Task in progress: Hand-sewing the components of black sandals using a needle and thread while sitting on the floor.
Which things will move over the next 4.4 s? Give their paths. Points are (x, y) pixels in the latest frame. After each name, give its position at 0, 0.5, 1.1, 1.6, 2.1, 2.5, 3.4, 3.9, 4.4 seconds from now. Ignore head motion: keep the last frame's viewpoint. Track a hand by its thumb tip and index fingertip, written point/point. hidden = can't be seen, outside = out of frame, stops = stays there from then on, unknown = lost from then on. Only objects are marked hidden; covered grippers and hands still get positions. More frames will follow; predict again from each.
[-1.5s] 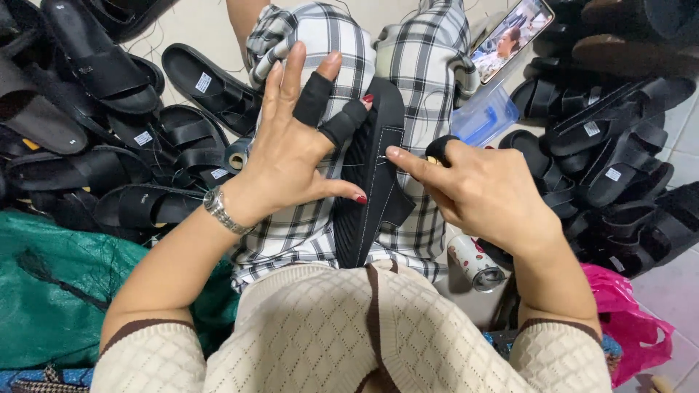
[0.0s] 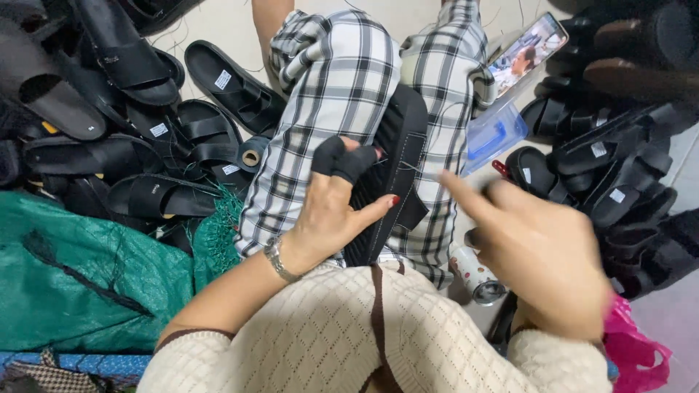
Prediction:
wooden-handled sewing awl: hidden (471, 184) (441, 197) (533, 183) (491, 183) (481, 132) (453, 160) (436, 159) (429, 153)
thin sewing thread: (408, 166) (411, 167) (408, 160) (408, 155) (411, 177) (400, 163) (404, 157) (404, 157) (386, 169)
left hand: (390, 201)/(376, 155) (376, 198)/(366, 139) (372, 176)/(374, 157) (260, 120)/(239, 93) (369, 203)/(393, 175) (375, 210)/(343, 217) (378, 198)/(399, 103) (391, 201)/(404, 105) (365, 192)/(370, 178)
right hand: (490, 221)/(457, 173) (449, 201)/(446, 197) (448, 184)/(433, 153) (514, 158)/(524, 134) (458, 186)/(451, 193) (449, 120)/(447, 131) (451, 172)/(422, 147) (434, 173)/(414, 149) (431, 162)/(434, 161)

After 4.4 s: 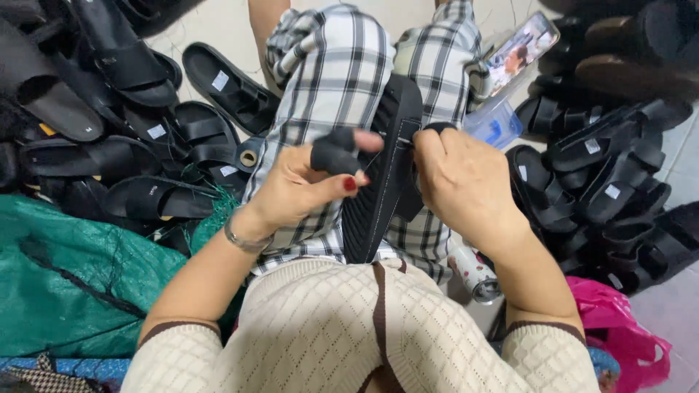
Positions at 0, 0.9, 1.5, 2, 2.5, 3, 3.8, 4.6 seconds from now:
wooden-handled sewing awl: (417, 143) (481, 175) (459, 171) (436, 172) (443, 164) (497, 135) (437, 114) (478, 161)
thin sewing thread: (377, 160) (411, 151) (405, 153) (403, 151) (404, 144) (410, 160) (383, 153) (403, 141)
left hand: (356, 181)/(360, 168) (365, 174)/(339, 100) (383, 177)/(372, 123) (334, 161)/(338, 146) (351, 153)/(337, 139) (367, 213)/(376, 201) (379, 244)/(360, 189) (225, 115)/(184, 116)
right hand: (420, 153)/(423, 150) (437, 181)/(471, 150) (432, 175)/(442, 155) (446, 157)/(443, 143) (418, 174)/(431, 129) (479, 131)/(465, 144) (396, 110)/(434, 56) (478, 163)/(467, 127)

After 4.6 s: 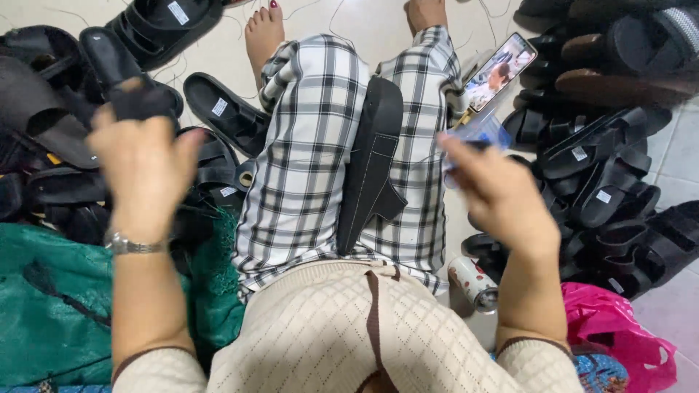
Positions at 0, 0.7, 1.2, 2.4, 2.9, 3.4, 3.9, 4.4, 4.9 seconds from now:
wooden-handled sewing awl: (459, 169) (424, 164) (427, 165) (410, 162) (395, 159) (397, 157) (477, 213) (471, 207) (457, 188)
thin sewing thread: (381, 153) (383, 153) (383, 153) (383, 153) (385, 149) (367, 160) (400, 173) (405, 174) (403, 158)
left hand: (215, 138)/(176, 141) (360, 185)/(377, 94) (361, 189)/(377, 96) (379, 189)/(376, 98) (372, 183)/(346, 141) (364, 179)/(359, 164) (369, 187)/(341, 128) (392, 186)/(373, 133) (350, 163)/(354, 156)
right hand: (460, 171)/(445, 137) (426, 176)/(395, 147) (429, 177)/(394, 150) (424, 166)/(415, 154) (410, 164)/(412, 161) (404, 159)/(400, 151) (448, 220)/(456, 170) (454, 206)/(442, 195) (437, 172)/(439, 166)

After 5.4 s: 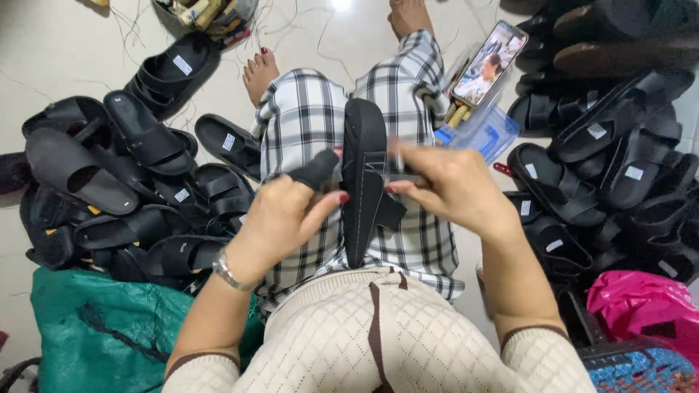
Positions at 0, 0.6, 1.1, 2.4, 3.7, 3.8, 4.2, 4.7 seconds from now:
wooden-handled sewing awl: (411, 179) (450, 128) (421, 169) (374, 150) (442, 180) (417, 180) (407, 182) (420, 166)
thin sewing thread: (374, 167) (375, 150) (371, 147) (348, 141) (371, 160) (368, 160) (368, 157) (367, 150)
left hand: (338, 195)/(315, 190) (350, 214)/(320, 229) (203, 161)/(179, 150) (361, 183)/(342, 112) (341, 191)/(308, 131) (345, 190)/(313, 133) (340, 173)/(322, 142) (304, 159)/(288, 174)
right hand: (396, 187)/(398, 158) (420, 116)/(409, 128) (423, 163)/(397, 132) (390, 159)/(370, 142) (408, 188)/(419, 151) (394, 186)/(394, 173) (413, 173)/(399, 160) (404, 161)/(398, 121)

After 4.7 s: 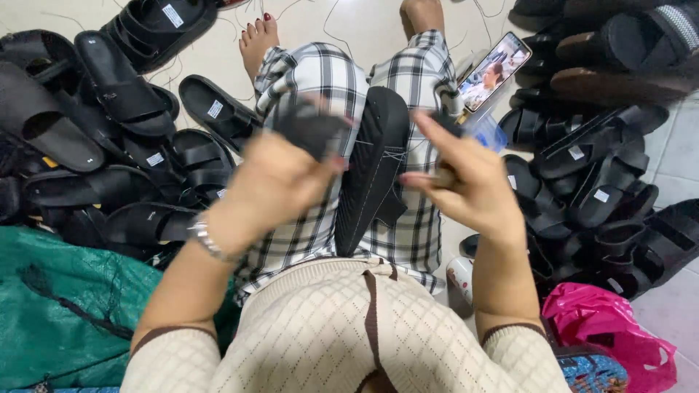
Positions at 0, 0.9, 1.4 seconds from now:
wooden-handled sewing awl: (442, 177) (565, 105) (458, 188)
left hand: (328, 152)/(305, 165) (305, 227)/(276, 240) (368, 180)/(345, 153)
right hand: (425, 170)/(430, 129) (540, 86)/(544, 89) (420, 178)/(415, 177)

